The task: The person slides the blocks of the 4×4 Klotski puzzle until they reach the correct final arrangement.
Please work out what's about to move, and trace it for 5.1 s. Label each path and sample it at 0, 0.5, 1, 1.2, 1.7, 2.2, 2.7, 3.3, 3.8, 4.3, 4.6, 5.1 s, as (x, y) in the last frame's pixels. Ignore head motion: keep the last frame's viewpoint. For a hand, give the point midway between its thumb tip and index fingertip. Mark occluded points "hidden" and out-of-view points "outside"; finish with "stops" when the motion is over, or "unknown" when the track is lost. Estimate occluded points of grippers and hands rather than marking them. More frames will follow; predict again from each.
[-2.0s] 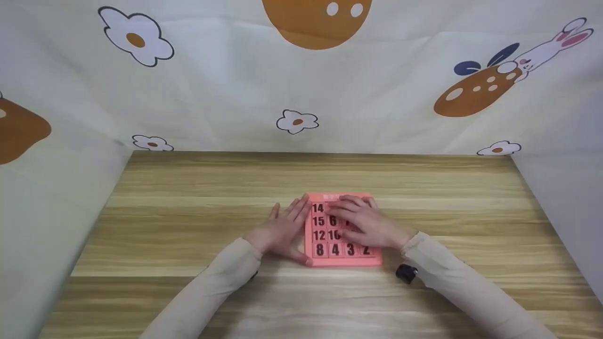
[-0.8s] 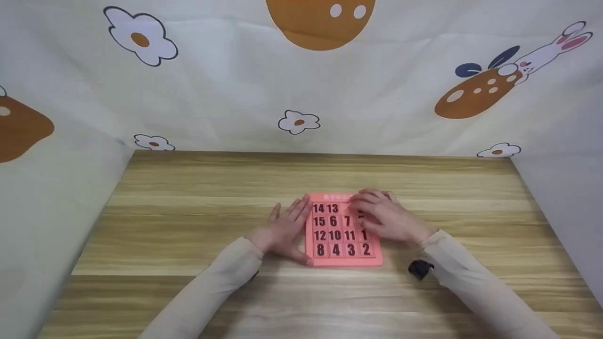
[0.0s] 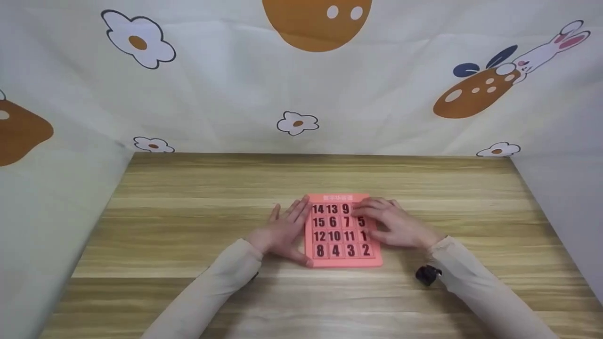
pink tile number 5: (361, 222) (361, 221) (360, 208) stops
pink tile number 1: (364, 236) (364, 236) (364, 236) (364, 236) (362, 222) stops
pink tile number 2: (367, 250) (367, 250) (367, 250) (367, 250) (367, 250) (367, 250) (365, 244) (364, 239) (363, 234) stops
pink tile number 3: (351, 250) (351, 250) (351, 250) (351, 250) (351, 250) (351, 250) (351, 250) (352, 251) (366, 249) stops
pink tile number 4: (335, 250) (335, 250) (335, 250) (335, 250) (335, 250) (335, 250) (335, 250) (335, 250) (335, 250) (335, 250) (336, 251) (351, 250)
right hand: (355, 226) (364, 235) (365, 227) (368, 238) (367, 238) (369, 253) (369, 261) (362, 262) (368, 265) (351, 266) (336, 272) (354, 270)

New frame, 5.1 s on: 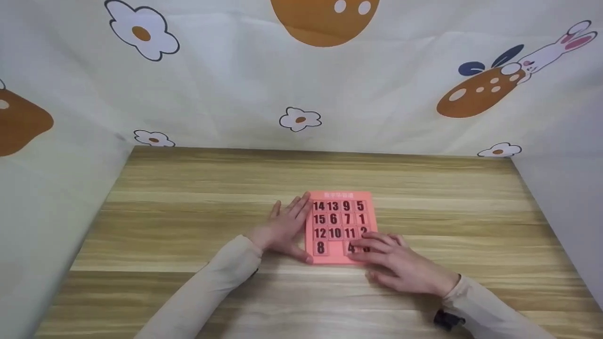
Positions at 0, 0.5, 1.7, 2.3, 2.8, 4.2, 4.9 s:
pink tile number 8: (321, 248) (321, 248) (336, 249) stops
pink tile number 12: (320, 234) (320, 234) (320, 234) (321, 248) stops
pink tile number 15: (319, 219) (319, 219) (319, 219) (319, 219) (319, 221) (320, 233) (320, 233)
right hand: (354, 267) (326, 268) (325, 256) (325, 255) (320, 236) (330, 222) (331, 220)

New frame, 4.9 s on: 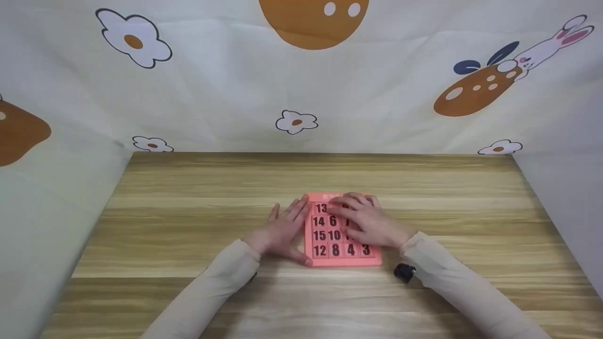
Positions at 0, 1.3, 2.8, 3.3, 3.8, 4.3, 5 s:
pink tile number 9: (345, 207) (332, 208) stops
pink tile number 1: hidden hidden (362, 221) (359, 208) stops
pink tile number 2: hidden hidden (364, 235) (364, 235) (364, 235) (362, 228) (361, 220)
right hand: (330, 222) (336, 221) (362, 236) (363, 228) (361, 240) (364, 243) (368, 256)

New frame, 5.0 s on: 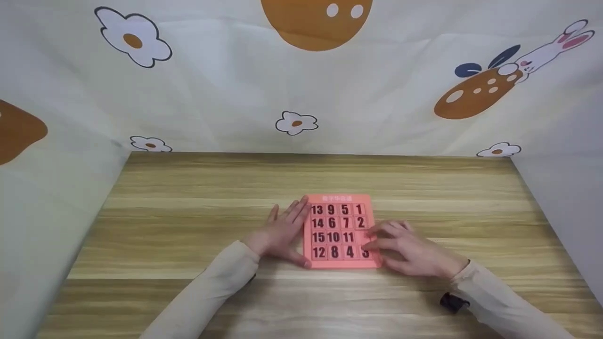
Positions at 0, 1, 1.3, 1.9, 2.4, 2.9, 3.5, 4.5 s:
pink tile number 3: (366, 252) (362, 236) (362, 236) (362, 236) (362, 236) (362, 236) (362, 236) hidden
pink tile number 4: (350, 252) (350, 252) (355, 252) (365, 252) hidden hidden hidden hidden
pink tile number 8: (334, 252) (334, 252) (334, 252) (334, 252) (336, 253) (350, 252) hidden hidden
pink tile number 12: (318, 252) (318, 252) (318, 252) (318, 252) (318, 252) (318, 252) (319, 253) (334, 253)
right hand: (367, 258) (356, 270) (359, 270) (363, 266) (338, 273) (355, 270) (320, 274) (323, 259)

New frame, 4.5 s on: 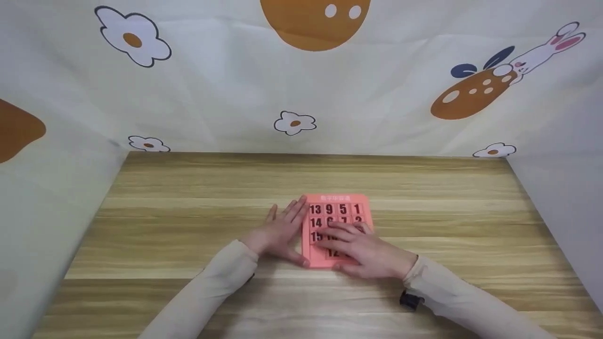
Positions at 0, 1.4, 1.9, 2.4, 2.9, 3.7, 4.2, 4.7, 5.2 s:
pink tile number 13: (315, 210) (315, 210) (315, 210) (317, 223) stops
pink tile number 9: (329, 209) (329, 209) (329, 209) (329, 209) (329, 210) (316, 210) stops
pink tile number 5: (343, 209) (343, 209) hidden hidden hidden hidden (342, 209) (329, 210) (329, 210)
pink tile number 15: (317, 237) (317, 252) stops
pink tile number 14: (316, 223) (316, 237) stops
right hand: (321, 258) (319, 252) (318, 233) (314, 232) (333, 219) (321, 226) (345, 220) (340, 222) (363, 218)

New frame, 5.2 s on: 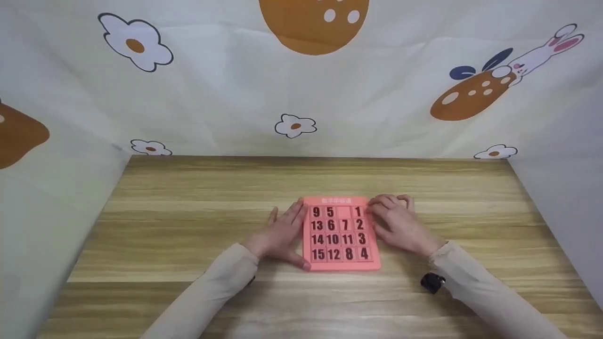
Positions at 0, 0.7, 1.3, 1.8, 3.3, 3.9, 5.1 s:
pink tile number 2: (360, 225) (360, 226) (358, 211) stops
pink tile number 3: (362, 239) (362, 239) (362, 239) (360, 234) (359, 225) stops
pink tile number 12: (334, 254) (334, 254) (334, 254) (334, 254) (334, 254) (334, 254) (348, 255)
right hand: (364, 221) (359, 235) (362, 231) (367, 252) (362, 261) (363, 269) (347, 268)

